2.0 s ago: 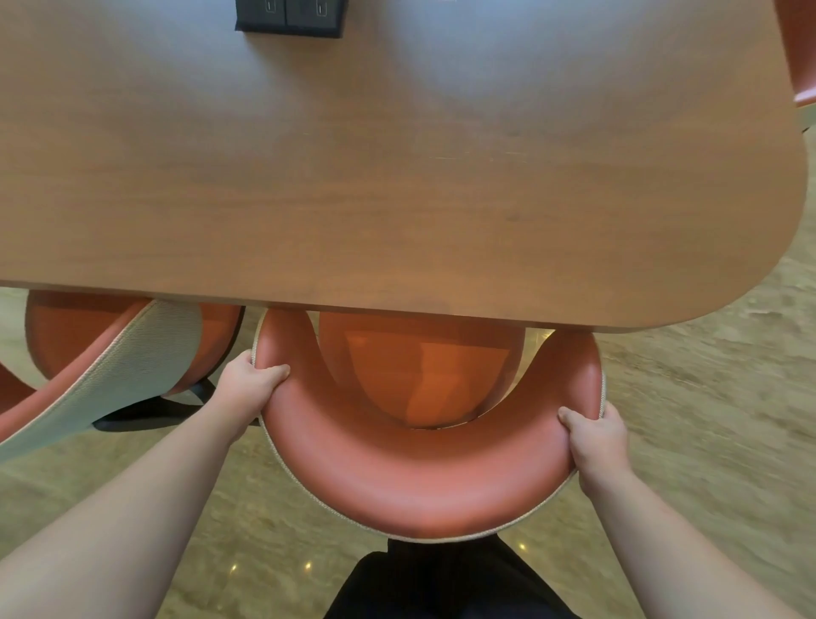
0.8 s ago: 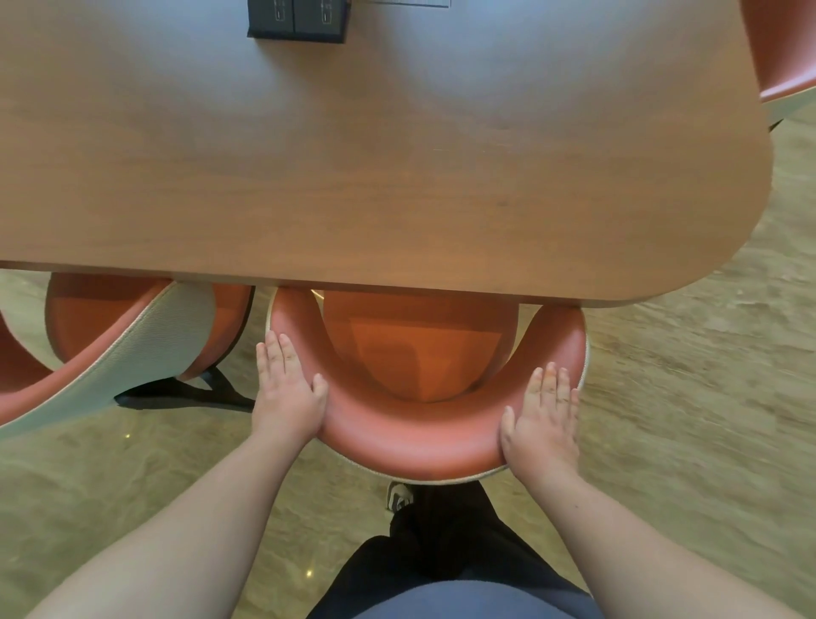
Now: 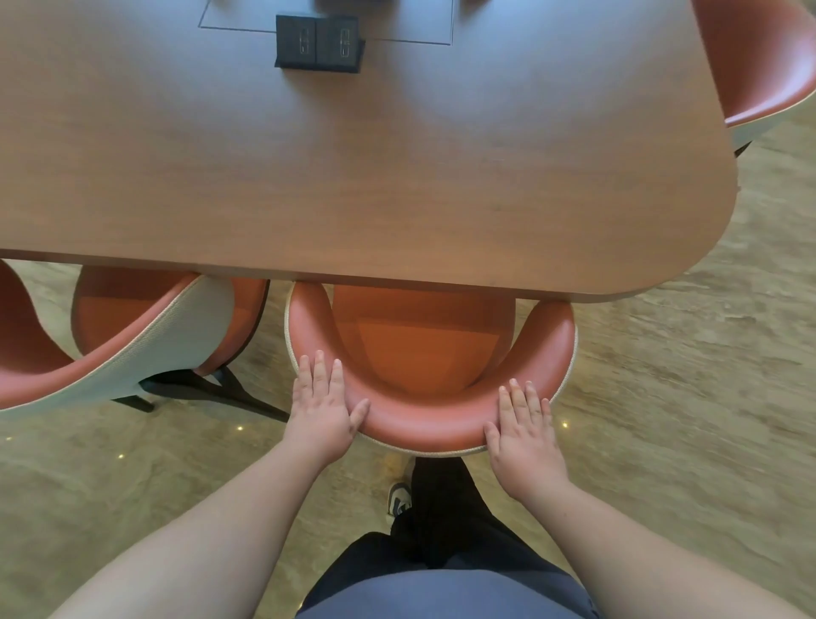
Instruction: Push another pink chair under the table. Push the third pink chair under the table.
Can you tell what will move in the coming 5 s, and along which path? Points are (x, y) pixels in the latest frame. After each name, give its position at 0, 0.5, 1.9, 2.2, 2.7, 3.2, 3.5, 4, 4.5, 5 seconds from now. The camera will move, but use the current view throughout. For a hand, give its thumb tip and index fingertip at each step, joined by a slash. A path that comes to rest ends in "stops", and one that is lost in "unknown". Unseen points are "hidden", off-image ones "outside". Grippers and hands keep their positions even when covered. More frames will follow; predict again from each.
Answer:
left hand: (363, 396)/(331, 357) (365, 394)/(329, 357) (596, 435)/(667, 445) (528, 424)/(598, 432) (29, 457)/(33, 469) outside outside outside (234, 300)/(263, 289) (302, 313)/(268, 301)
right hand: (492, 419)/(508, 383) (490, 415)/(506, 381) outside outside (325, 516)/(274, 493) outside outside (40, 427)/outside (457, 345)/(436, 322) (557, 352)/(579, 331)

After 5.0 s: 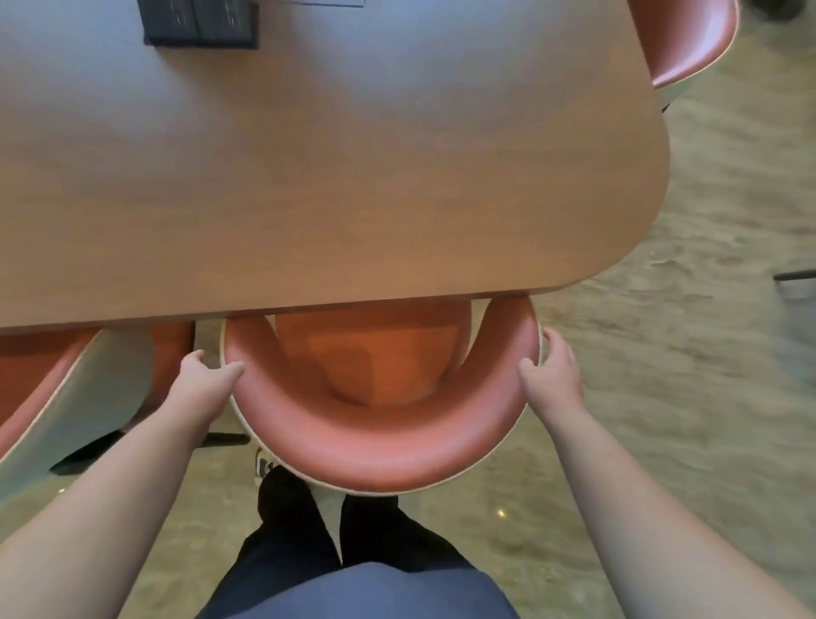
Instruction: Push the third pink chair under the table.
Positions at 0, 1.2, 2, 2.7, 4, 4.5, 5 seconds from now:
pink chair with curved backrest: (380, 406) (361, 415) (345, 413) (355, 409) stops
pink chair with curved backrest: (57, 389) (57, 389) (57, 389) (57, 389) (57, 389) (11, 457) (5, 462)
left hand: (241, 362)/(196, 351) (231, 347)/(213, 349) (213, 339)/(200, 341) (168, 362)/(161, 337) outside outside outside
right hand: (527, 362)/(544, 332) (490, 337)/(501, 332) (474, 329)/(490, 326) (459, 347)/(481, 319) outside/(52, 369) (38, 363)/(116, 361) (72, 366)/(100, 358)

